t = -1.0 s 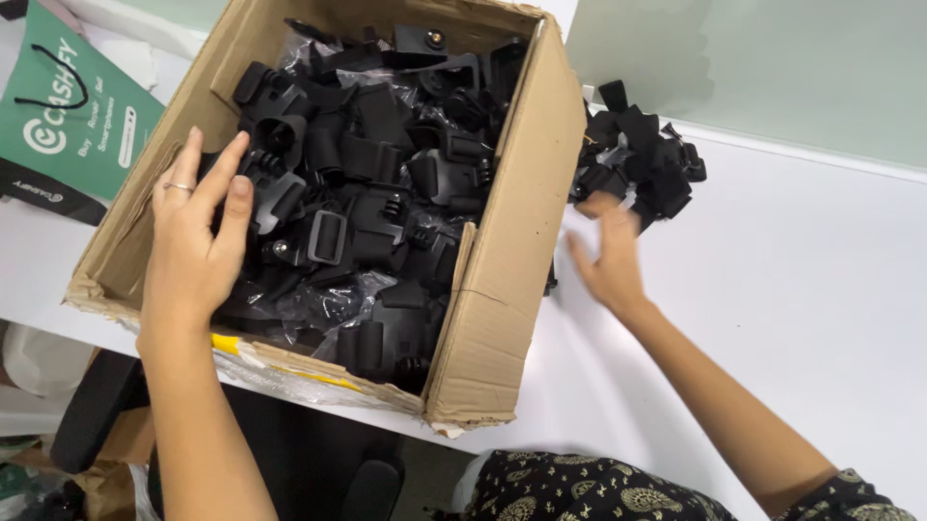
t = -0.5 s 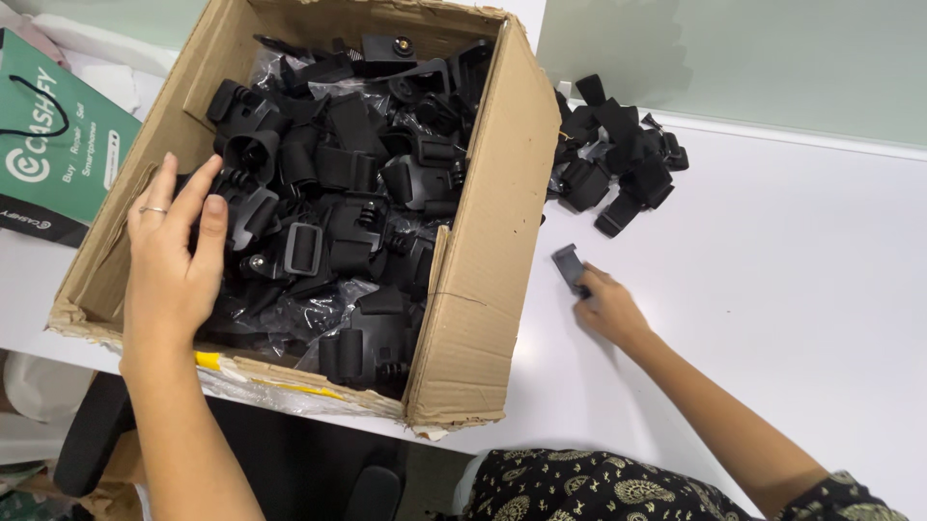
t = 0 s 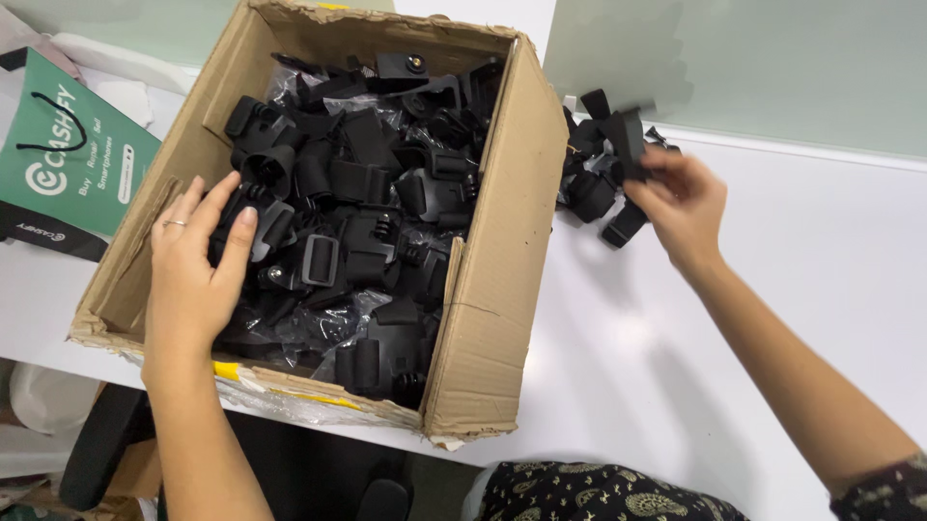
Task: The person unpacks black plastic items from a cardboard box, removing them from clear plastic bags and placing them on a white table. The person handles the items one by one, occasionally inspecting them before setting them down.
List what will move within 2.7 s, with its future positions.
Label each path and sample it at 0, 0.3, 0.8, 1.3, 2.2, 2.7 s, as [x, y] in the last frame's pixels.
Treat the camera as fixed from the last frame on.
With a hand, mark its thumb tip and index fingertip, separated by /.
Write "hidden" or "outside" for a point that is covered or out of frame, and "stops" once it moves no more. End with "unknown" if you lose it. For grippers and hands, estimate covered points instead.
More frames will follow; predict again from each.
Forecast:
black phone holder clamp: [627, 142] [466, 27] [436, 62] [436, 62] [436, 62] hidden
black strap mount bundle: [646, 177] [646, 177] [646, 177] [646, 177] [681, 166] [509, 119]
left hand: [252, 216]/[236, 177] [249, 216]/[232, 178] [257, 221]/[236, 182] [253, 217]/[238, 183] [244, 210]/[238, 182] [184, 213]/[216, 194]
right hand: [632, 188]/[645, 167] [507, 69]/[491, 37] [486, 55]/[468, 29] [655, 148]/[736, 100] [712, 194]/[723, 175] [613, 128]/[591, 73]

